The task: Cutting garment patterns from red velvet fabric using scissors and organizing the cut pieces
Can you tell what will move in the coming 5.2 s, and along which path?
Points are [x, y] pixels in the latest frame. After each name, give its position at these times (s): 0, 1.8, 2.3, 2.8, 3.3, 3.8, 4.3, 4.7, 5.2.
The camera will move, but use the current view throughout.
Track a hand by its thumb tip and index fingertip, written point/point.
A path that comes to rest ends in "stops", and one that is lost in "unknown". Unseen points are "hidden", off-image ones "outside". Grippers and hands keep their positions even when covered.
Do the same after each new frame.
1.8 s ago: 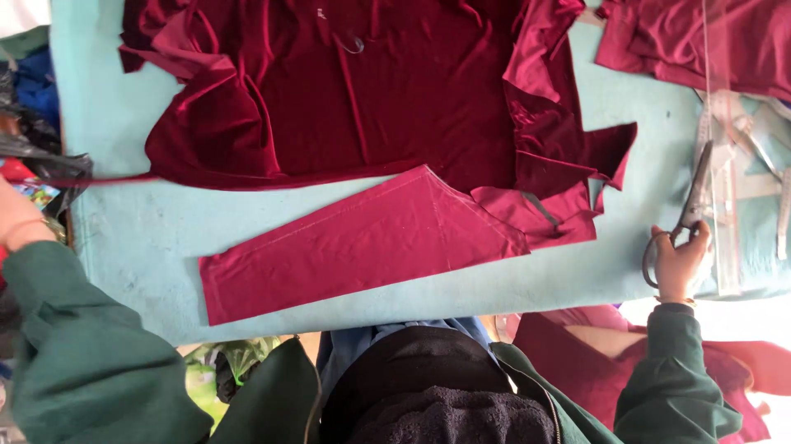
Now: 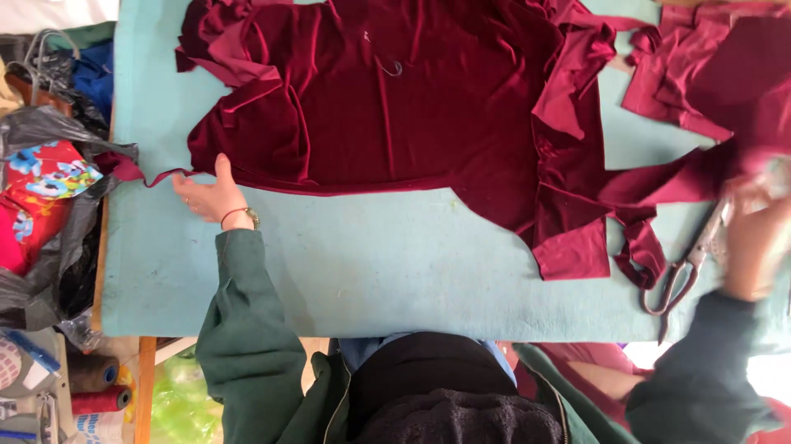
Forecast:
large red velvet fabric: [395, 105] [376, 57] [377, 73] [379, 95] [396, 126] [393, 138] [398, 139] [385, 140] [398, 136]
cut red sleeve piece: [704, 170] [700, 143] stops
left hand: [222, 158]/[186, 172] outside unknown

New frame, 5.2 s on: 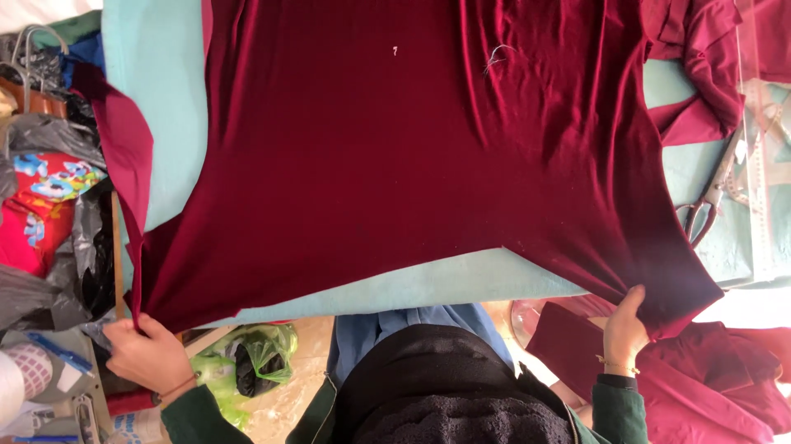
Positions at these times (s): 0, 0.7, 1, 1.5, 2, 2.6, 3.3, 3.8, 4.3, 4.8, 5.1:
large red velvet fabric: [402, 105] [411, 98] [416, 97] [411, 98] [415, 92] [407, 93] [404, 95] [409, 91] [395, 103] [403, 99] [401, 103]
left hand: [140, 320]/[131, 328] [178, 291]/[155, 309] [364, 238]/[354, 223] [515, 231]/[513, 189] [519, 228]/[518, 187] [523, 225]/[519, 184] [594, 279]/[596, 251] [628, 247]/[619, 245] [569, 206]/[569, 211] [619, 209]/[620, 205] [626, 215]/[629, 209]
right hand: [642, 287]/[624, 325] [569, 308]/[591, 312] [598, 314]/[589, 294] [637, 168]/[658, 155] [605, 144]/[609, 122] outside [641, 69]/[646, 66] [688, 56]/[719, 37] [570, 75]/[572, 82] [565, 72]/[597, 55] [595, 67]/[607, 68]

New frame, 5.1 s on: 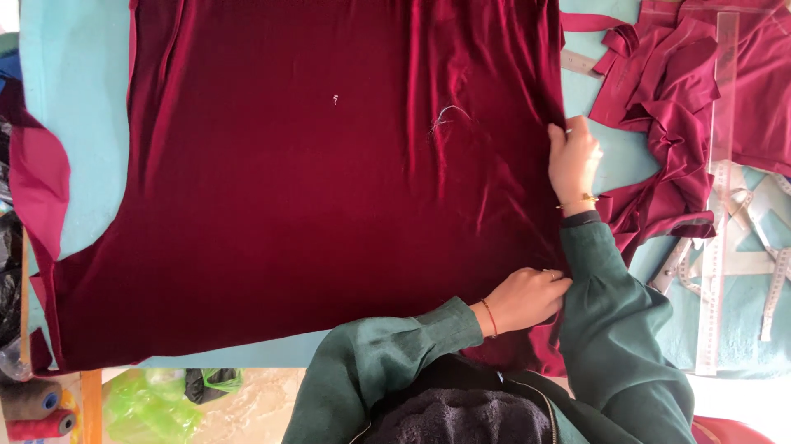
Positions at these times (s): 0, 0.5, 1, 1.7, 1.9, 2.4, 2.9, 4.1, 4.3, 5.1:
large red velvet fabric: [340, 146] [348, 144] [349, 145] [348, 147] [359, 139] [370, 138] [320, 117] [350, 125] [363, 130] [360, 125]
left hand: [559, 294]/[564, 287] [574, 285]/[564, 291] [541, 340]/[542, 331] [141, 111]/[132, 103] [154, 70]/[128, 54] outside outside outside [120, 14]/[54, 5] [140, 15]/outside
right hand: [553, 126]/[566, 129] [602, 120]/[612, 121] [603, 127]/[621, 114] [470, 235]/[489, 199] [435, 248]/[454, 218] [435, 240]/[452, 217] [439, 239]/[456, 216] stops

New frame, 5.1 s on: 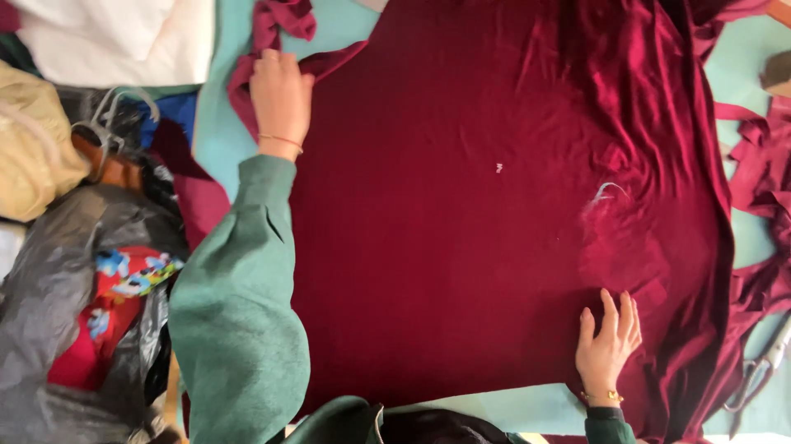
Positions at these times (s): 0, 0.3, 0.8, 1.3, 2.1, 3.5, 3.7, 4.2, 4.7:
large red velvet fabric: [494, 191] [489, 200] [489, 207] stops
loose white thread: [604, 192] [604, 192] [604, 192] [618, 196] hidden [718, 227] [735, 243] [784, 287] [784, 287]
left hand: [309, 78]/[294, 64] [288, 51]/[290, 40] [420, 250]/[410, 208] [426, 252]/[416, 210] [580, 244]/[574, 199] [636, 391]/[654, 347] [647, 408]/[657, 358] [622, 360]/[630, 312] [604, 335]/[596, 288]
right hand: [587, 313]/[605, 294] [587, 314]/[605, 295] [569, 276]/[594, 251] [622, 201]/[633, 214] [605, 212]/[613, 174] [743, 226]/[742, 237] outside [701, 282]/[728, 258] [709, 285]/[735, 260]

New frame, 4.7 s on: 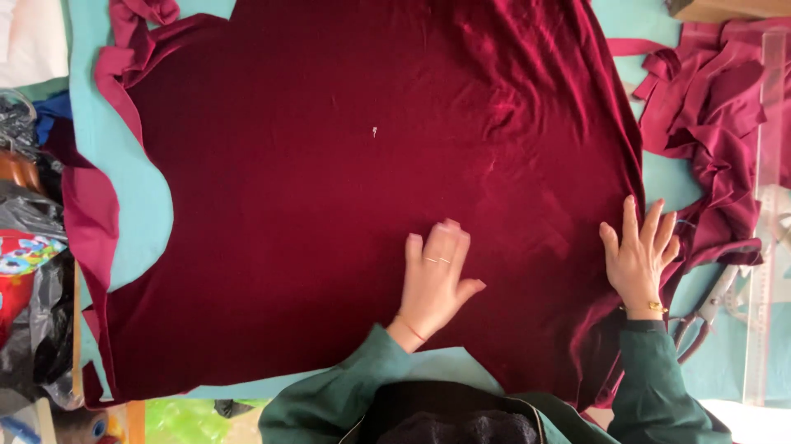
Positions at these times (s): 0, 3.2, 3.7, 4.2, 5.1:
long red velvet remnant: hidden [579, 306] [121, 113] [371, 233] [382, 224]
left hand: [480, 285]/[462, 235] [347, 278]/[356, 262] outside [189, 320]/[203, 306] [317, 177]/[314, 157]

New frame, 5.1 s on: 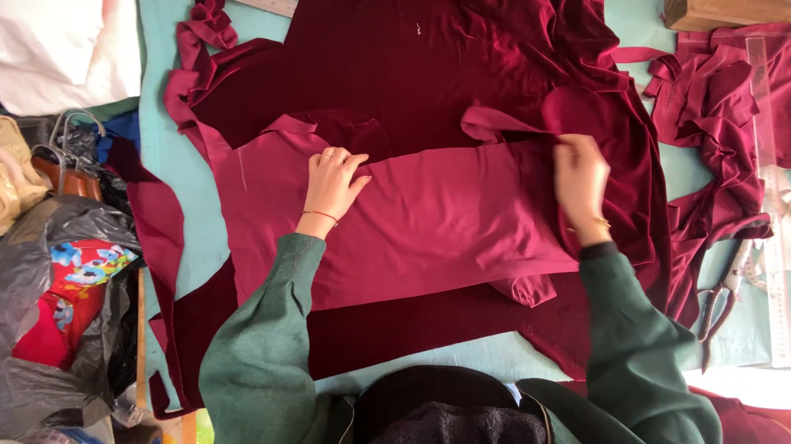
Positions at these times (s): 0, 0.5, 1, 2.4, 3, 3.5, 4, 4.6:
long red velvet remnant: [433, 216] [452, 222] [453, 230] [452, 232] [437, 242] [434, 245] [443, 268] [428, 259]
left hand: [367, 178]/[365, 159] [366, 171]/[365, 172] [360, 190]/[357, 175] [361, 199]/[357, 192] [273, 241]/[254, 239] [224, 250]/[218, 240] [211, 335]/[210, 306] [219, 354]/[226, 327]
right hand: [563, 148]/[561, 139] outside [639, 174]/[643, 150] [561, 196]/[561, 165] [555, 206]/[553, 182] [593, 197]/[585, 183] [707, 260]/[693, 235] [533, 255]/[533, 219]

